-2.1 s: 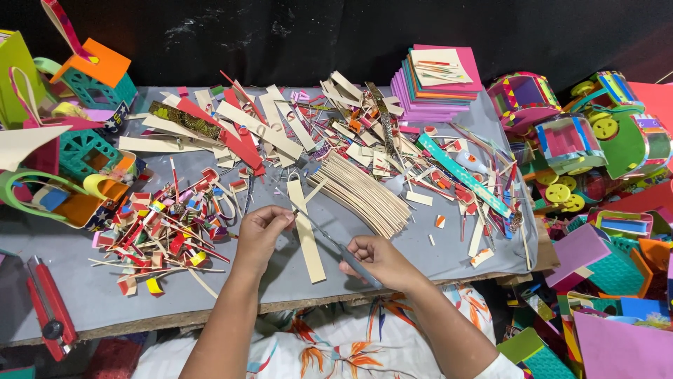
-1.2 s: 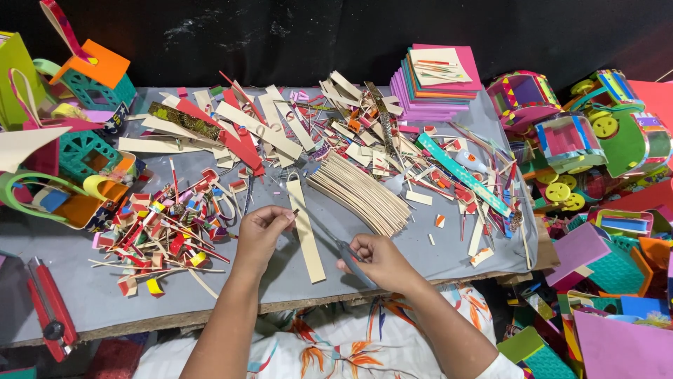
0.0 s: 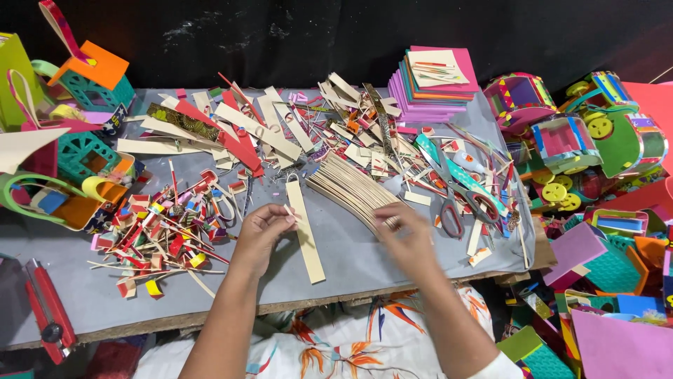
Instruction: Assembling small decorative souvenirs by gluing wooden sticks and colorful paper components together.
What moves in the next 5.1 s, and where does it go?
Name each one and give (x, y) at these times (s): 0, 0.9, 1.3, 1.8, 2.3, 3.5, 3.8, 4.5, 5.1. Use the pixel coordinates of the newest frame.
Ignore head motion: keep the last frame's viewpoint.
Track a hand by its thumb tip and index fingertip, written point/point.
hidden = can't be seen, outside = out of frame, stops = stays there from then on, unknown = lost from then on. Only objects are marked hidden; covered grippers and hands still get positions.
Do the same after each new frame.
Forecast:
wide cream strip with patterned back: (306, 234) (306, 234) (302, 232) (282, 225) (273, 214) (280, 211) (267, 204) (277, 218) (313, 226)
short thin cream strip: (291, 214) (311, 222) (315, 219) (321, 215) stops
small white glue bottle: (392, 185) (392, 185) (392, 185) (392, 185) (393, 183) (341, 210) (324, 196) (314, 195) (314, 195)
left hand: (297, 219)/(292, 211) (305, 225)/(309, 217) (298, 224)/(286, 212) (280, 210)/(273, 215) (266, 200)/(263, 207) (274, 207)/(274, 198) (261, 205)/(255, 188) (280, 226)/(267, 193) (302, 232)/(311, 229)
right hand: (372, 222)/(371, 214) (311, 230)/(313, 230) (312, 231)/(311, 230) (325, 220)/(325, 216) (398, 191)/(415, 168) (337, 221)/(345, 198) (320, 207)/(323, 190) (317, 242)/(309, 234) (324, 226)/(325, 220)

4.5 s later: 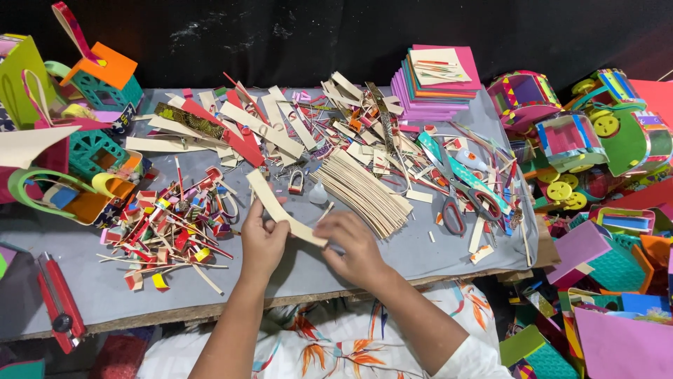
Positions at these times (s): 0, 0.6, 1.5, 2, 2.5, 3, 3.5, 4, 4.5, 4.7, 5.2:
wide cream strip with patterned back: (282, 217) (317, 224) (320, 219) (318, 219) (313, 222) (292, 229) (297, 227) stops
small white glue bottle: (318, 195) (318, 195) (318, 195) (318, 195) (318, 195) (318, 195) (333, 189) (358, 202) (364, 199) stops
left hand: (285, 224)/(272, 192) (306, 230)/(315, 228) (303, 227)/(306, 212) (301, 226)/(301, 214) (296, 229)/(291, 224) (281, 232)/(278, 221) (291, 237)/(292, 213) (294, 238)/(292, 215) stops
right hand: (321, 240)/(313, 233) (328, 225)/(328, 219) (340, 215)/(344, 204) (339, 217)/(341, 209) (339, 217)/(342, 213) (338, 208)/(334, 178) (330, 195)/(330, 184) (350, 206)/(354, 193) (363, 197)/(362, 190) stops

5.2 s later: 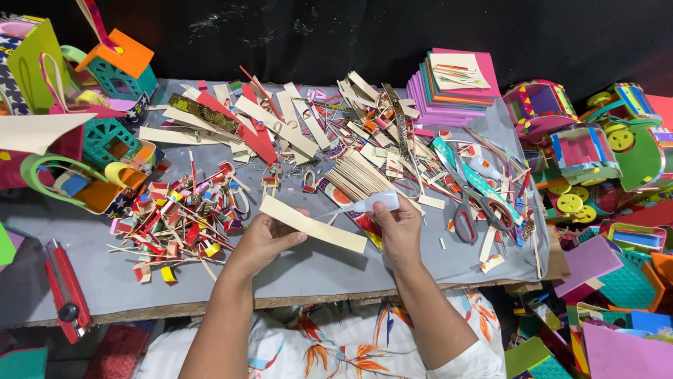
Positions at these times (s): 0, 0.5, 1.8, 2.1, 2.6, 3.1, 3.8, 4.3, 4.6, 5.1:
small white glue bottle: (376, 202) (376, 202) (376, 203) (377, 203) (380, 201) (332, 191) (315, 199) stops
right hand: (375, 201)/(375, 193) (373, 202)/(372, 196) (372, 203)/(372, 198) (373, 203)/(373, 198) (372, 200)/(378, 190) (329, 202)/(343, 170) (357, 215)/(362, 199) (373, 211)/(377, 210) (369, 208)/(366, 186) (372, 201)/(366, 181)

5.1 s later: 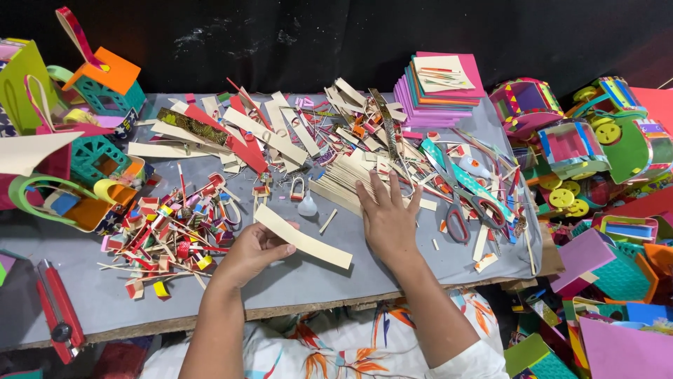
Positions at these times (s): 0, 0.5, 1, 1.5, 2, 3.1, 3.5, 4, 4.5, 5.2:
wide cream strip with patterned back: (301, 240) (301, 240) (308, 240) (309, 237) (310, 237) stops
short thin cream strip: (328, 221) (325, 225) (369, 204) (324, 232) (321, 233) (331, 241) (332, 241) (332, 239) (325, 236) (321, 235)
left hand: (296, 251)/(294, 231) (295, 252)/(293, 229) (302, 253)/(302, 228) (314, 253)/(314, 230) stops
right hand: (364, 205)/(358, 185) (334, 219)/(332, 219) (369, 207)/(373, 194) (326, 233)/(327, 225) (323, 233)/(324, 225) (323, 237)/(323, 235) (322, 237)/(324, 235) (321, 235)/(323, 234) (336, 235)/(325, 231) (322, 244)/(324, 238)

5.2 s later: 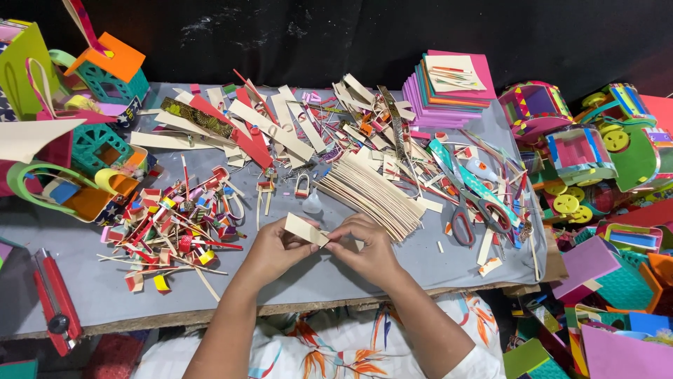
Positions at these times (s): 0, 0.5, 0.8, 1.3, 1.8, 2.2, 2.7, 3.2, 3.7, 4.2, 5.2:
scissors with grey and red handles: (465, 195) (465, 195) (465, 195) (465, 195) (465, 195) (465, 195) (469, 205) (450, 195) (360, 245) (352, 245) (353, 246)
wide cream strip with patterned back: (318, 237) (318, 235) (319, 235) (319, 235) (318, 235) (313, 235) (300, 234) (298, 232) (292, 228) (299, 233) (301, 234)
short thin cream strip: (326, 235) (326, 234) (326, 234) (327, 234) (327, 232) (317, 245) (313, 230) (314, 224) (303, 216) (305, 224) (308, 227)
left hand: (315, 251)/(314, 226) (317, 249)/(316, 227) (318, 248)/(317, 226) (318, 248)/(317, 226) (318, 248)/(317, 225) (313, 242)/(314, 220) (302, 233)/(306, 213) (299, 231)/(300, 212) (287, 225)/(285, 212) (298, 231)/(298, 216) (303, 235)/(301, 216)
right hand: (326, 244)/(328, 237) (328, 240)/(331, 232) (329, 240)/(331, 231) (329, 239)/(331, 231) (332, 237)/(331, 228) (418, 209)/(416, 192) (488, 226)/(493, 223) (447, 240)/(456, 201) (357, 272)/(378, 254) (351, 268)/(377, 250) (368, 266)/(377, 252)

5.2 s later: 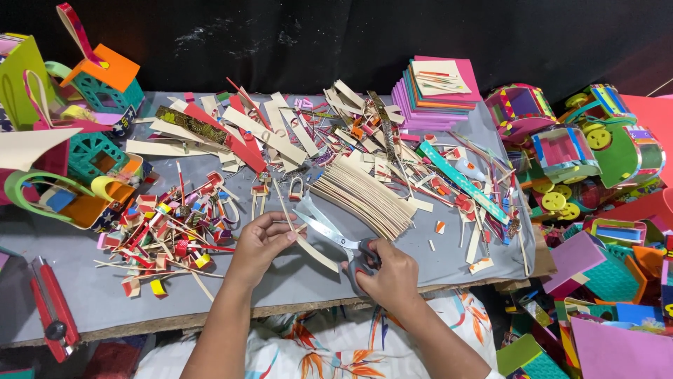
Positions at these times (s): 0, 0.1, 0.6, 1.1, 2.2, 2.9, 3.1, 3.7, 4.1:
scissors with grey and red handles: (346, 244) (346, 244) (456, 185) stops
wide cream strip with patterned back: (296, 235) (296, 234) (292, 233) (311, 239) (312, 240) (312, 240) (312, 240) (311, 242) (283, 226)
short thin cream strip: (302, 227) (302, 227) (302, 224) (326, 236) (331, 236) (332, 236) (330, 238) (329, 238) (297, 217)
left hand: (297, 235)/(295, 217) (297, 234)/(295, 216) (290, 232)/(294, 214) (311, 250)/(312, 226) (313, 250)/(314, 227) (314, 250)/(314, 227) (314, 250)/(313, 226) (313, 250)/(313, 226) (279, 230)/(277, 210)
right hand: (361, 265)/(370, 250) (361, 266)/(369, 254) (448, 216)/(475, 203) (343, 253)/(351, 230) (319, 238)/(320, 235) (317, 240)/(319, 237) (317, 240)/(320, 236) (318, 241)/(318, 236) (339, 218)/(333, 200)

